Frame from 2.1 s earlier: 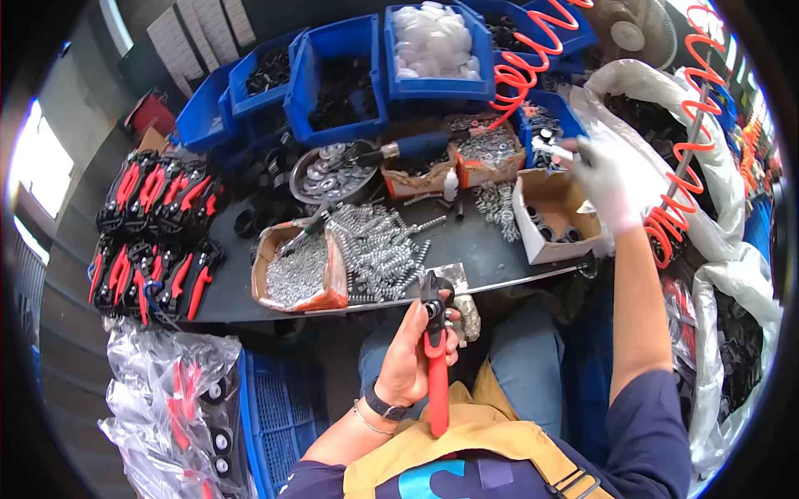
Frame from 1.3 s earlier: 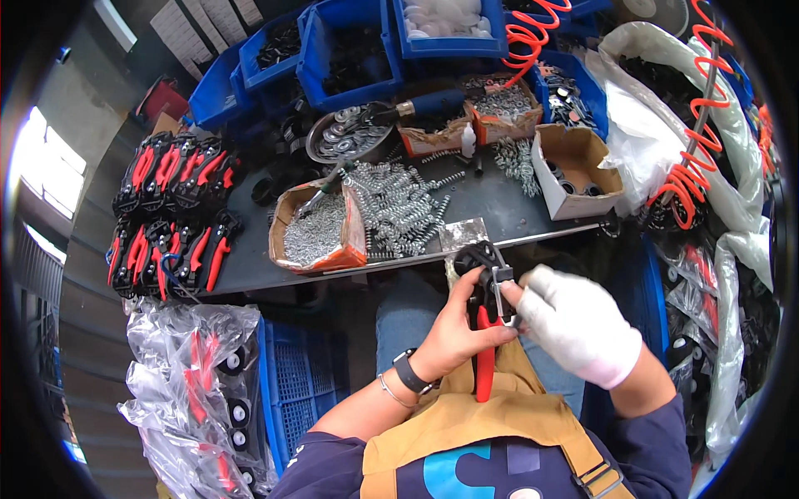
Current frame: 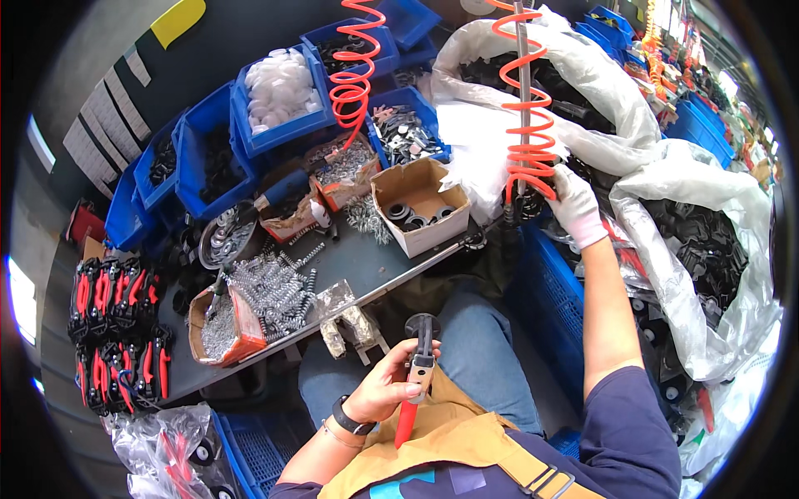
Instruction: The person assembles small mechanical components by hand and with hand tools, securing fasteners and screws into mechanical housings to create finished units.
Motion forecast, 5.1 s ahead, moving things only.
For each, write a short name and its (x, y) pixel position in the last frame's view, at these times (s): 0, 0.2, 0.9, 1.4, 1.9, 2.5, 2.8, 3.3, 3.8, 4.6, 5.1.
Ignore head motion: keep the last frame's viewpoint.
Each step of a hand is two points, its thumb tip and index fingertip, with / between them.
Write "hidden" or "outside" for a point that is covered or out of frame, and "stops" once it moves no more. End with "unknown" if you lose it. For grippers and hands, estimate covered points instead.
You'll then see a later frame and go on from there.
black caulking gun body with red handle: (418, 368) (418, 371) (415, 368) (395, 339) (391, 300) (231, 305) (170, 292) (190, 358) (227, 319) (295, 275) (296, 349)
small metal release plate: (421, 375) (421, 378) (421, 378) (394, 344) (378, 281) (236, 299) (185, 310) (208, 379) hidden hidden hidden
long metal plunger rod: hidden hidden hidden (580, 182) (546, 304) (369, 299) (286, 321) (245, 399) (246, 404) (325, 392) hidden
left hand: (419, 391)/(430, 341) (420, 393)/(430, 344) (419, 393)/(426, 344) (392, 354)/(404, 301) (379, 297)/(377, 264) (242, 315)/(215, 290) (188, 317)/(155, 287) (179, 381)/(185, 358) (229, 363)/(188, 329) (294, 327)/(265, 316) (309, 439)/(337, 458)
right hand: (549, 189)/(552, 166) (557, 162)/(562, 143) (555, 139)/(553, 132) (591, 199)/(596, 198) (695, 376)/(699, 367) (618, 299)/(619, 286) (447, 359)/(446, 358) (309, 192)/(314, 190) (253, 203)/(255, 200) (320, 260)/(308, 235) (336, 352)/(328, 348)

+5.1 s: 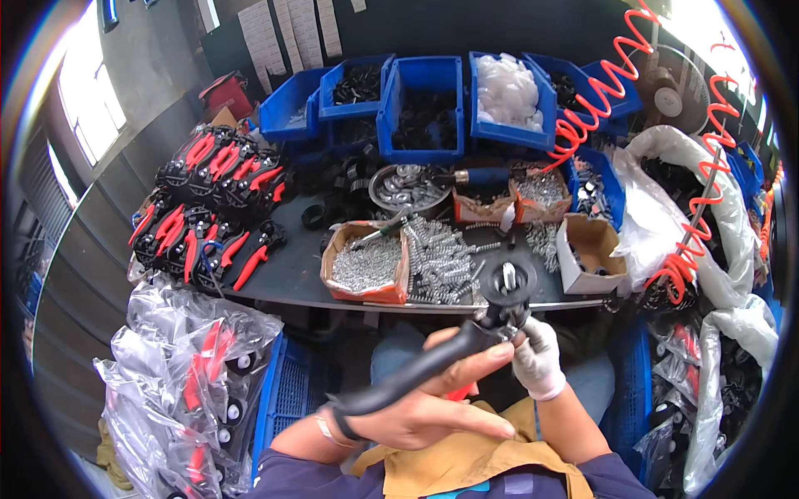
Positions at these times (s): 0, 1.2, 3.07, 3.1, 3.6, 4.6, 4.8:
black caulking gun body with red handle: (493, 318) (494, 341) stops
round black plastic cap: hidden hidden hidden hidden (414, 128) (489, 340) (488, 341)
small white glue bottle: (508, 217) (508, 217) (505, 209) (504, 208) (510, 217) (516, 319) (513, 322)
left hand: (458, 406)/(503, 429) (292, 224)/(290, 205) (417, 126)/(414, 121) (420, 126)/(416, 120) (407, 129)/(414, 122) (492, 359)/(484, 318) (488, 360)/(481, 319)
right hand: (504, 336)/(492, 330) (507, 324)/(502, 303) (501, 223)/(511, 208) (500, 223)/(509, 207) (504, 229)/(517, 213) (534, 321)/(530, 305) (531, 323)/(525, 314)

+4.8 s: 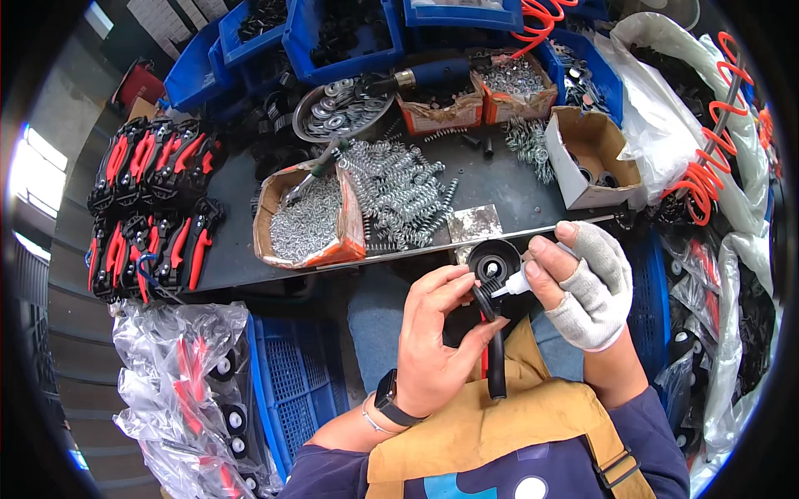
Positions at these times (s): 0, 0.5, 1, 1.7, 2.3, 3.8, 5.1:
round black plastic cap: (484, 303) (484, 305) (487, 309) (485, 316) (479, 315) (510, 280) (502, 272)
small white glue bottle: (516, 284) (514, 288) (518, 286) (515, 291) (508, 302) (478, 120) (478, 120)
blue pneumatic ratchet wrench: (422, 74) (422, 74) (422, 74) (422, 74) (422, 74) (424, 76) (567, 274)
left hand: (487, 324)/(470, 277) (487, 325)/(470, 278) (487, 327)/(474, 284) (486, 332)/(480, 297) (463, 294)/(474, 298) (509, 274)/(510, 249) (530, 295)/(491, 244)
right hand: (541, 276)/(532, 270) (539, 283)/(532, 281) (543, 281)/(536, 282) (540, 285)/(534, 284) (534, 295)/(528, 295) (433, 87)/(419, 69) (565, 299)/(565, 255)

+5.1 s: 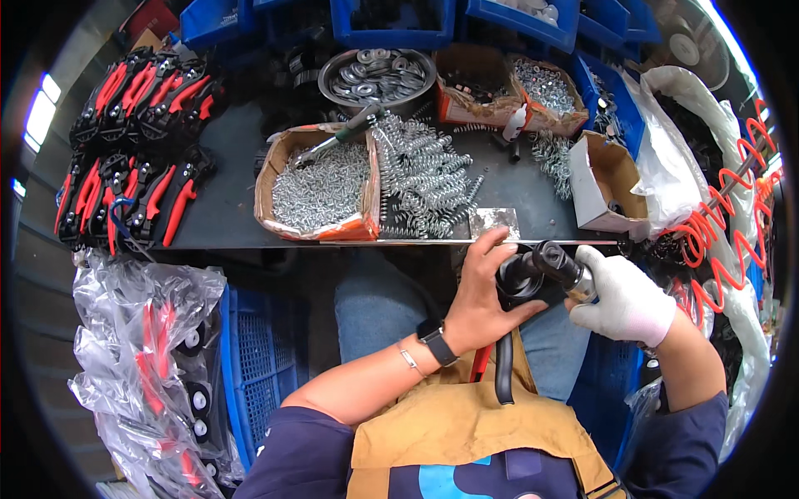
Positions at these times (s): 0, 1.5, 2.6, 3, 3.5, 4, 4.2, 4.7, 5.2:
blue pneumatic ratchet wrench: (587, 289) (585, 297) (606, 311) (461, 66) (475, 62) stops
left hand: (537, 304)/(517, 248) (535, 292)/(504, 248) (530, 304)/(494, 226) (541, 279)/(537, 225) (546, 281)/(541, 233) (538, 285)/(537, 245) (512, 133)/(509, 90) outside outside
right hand: (575, 312)/(579, 271) (567, 321)/(585, 281) (592, 314)/(584, 275) (456, 88)/(437, 59) (542, 293)/(547, 290) (472, 292)/(473, 286) (562, 238)/(567, 234) (548, 113)/(546, 109) (534, 292)/(531, 275)

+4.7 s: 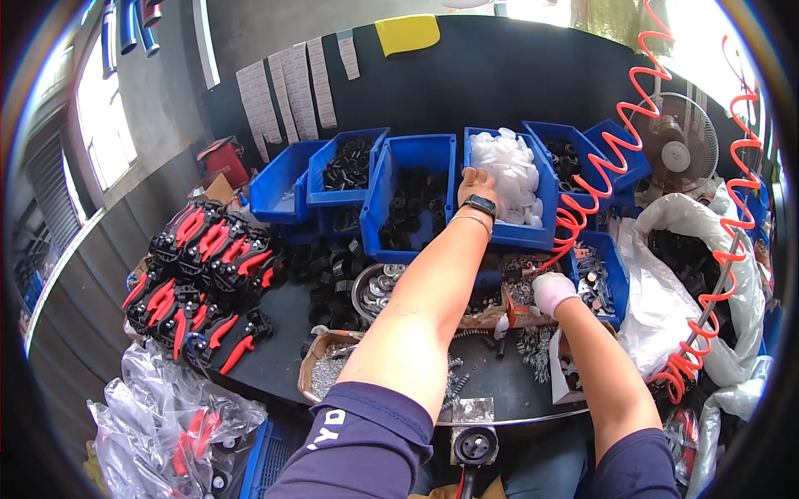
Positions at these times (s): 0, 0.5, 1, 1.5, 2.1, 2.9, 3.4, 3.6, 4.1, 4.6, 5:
black caulking gun body with red handle: (472, 462) (472, 462) (472, 462) (472, 462) (472, 462) (472, 462) (472, 462) (472, 462) (472, 469) (464, 477) (468, 466)
white plastic plunger disc: hidden hidden hidden hidden hidden hidden (408, 437) (473, 444) stops
large metal washer: hidden hidden hidden hidden (456, 435) (486, 433) (483, 438) hidden hidden hidden hidden
left hand: (484, 199)/(487, 199) (476, 151)/(481, 142) (387, 291)/(385, 284) (376, 281)/(376, 278) (446, 430)/(451, 434) (469, 447)/(485, 439) (426, 449)/(412, 424) (482, 455)/(475, 420) (497, 455)/(476, 409) (490, 449)/(461, 396) (485, 441)/(460, 397)
right hand: (544, 299)/(544, 294) (483, 457)/(483, 446) (485, 446)/(486, 434) (530, 443)/(512, 441) (492, 433)/(497, 430) (528, 373)/(533, 388) (525, 291)/(525, 284) (531, 286)/(529, 281) (492, 451)/(482, 442) (480, 460)/(467, 434) (503, 450)/(469, 449)

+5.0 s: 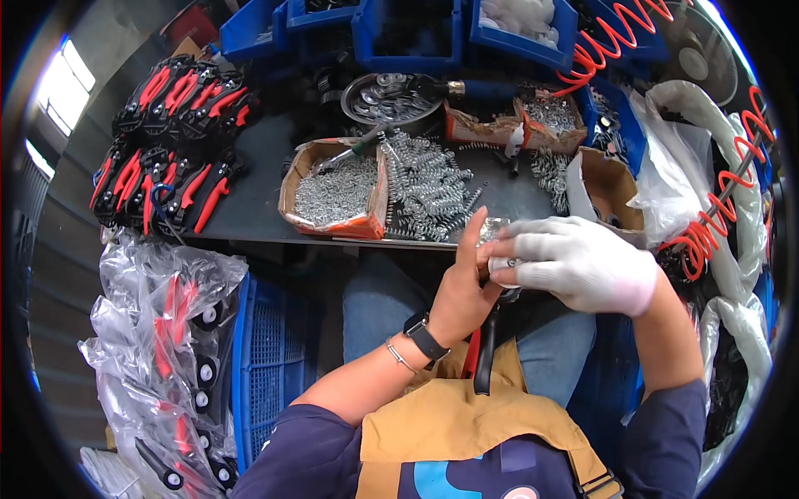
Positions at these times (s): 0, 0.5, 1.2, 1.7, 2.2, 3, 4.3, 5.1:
black caulking gun body with red handle: (492, 306) (490, 305) (409, 99) (395, 116) (516, 228) (616, 318) (585, 340) (528, 275)
long metal plunger rod: hidden hidden (523, 229) (464, 174) (508, 208) (613, 204) (590, 238) (466, 156)
round black plastic cap: hidden hidden (380, 29) (435, 86) (493, 161) (649, 281) (593, 307) (505, 241)
white plastic plunger disc: (504, 268) (507, 265) (347, 10) outside (291, 11) (581, 57) (625, 112) (413, 3)
black plastic cover: hidden hidden hidden hidden hidden (644, 356) (693, 395) (511, 312)
left hand: (506, 277)/(479, 213) (518, 290)/(502, 223) (451, 181)/(419, 134) (437, 189)/(406, 169) (539, 295)/(533, 280) (613, 371)/(595, 363) (550, 371)/(570, 348) (514, 286)/(518, 263)
right hand: (540, 280)/(504, 272) (556, 233)/(541, 225) (568, 336)/(572, 335) (577, 343)/(553, 326) (741, 228)/(731, 237) (658, 344)/(670, 319) (709, 407)/(707, 397) (578, 306)/(596, 290)

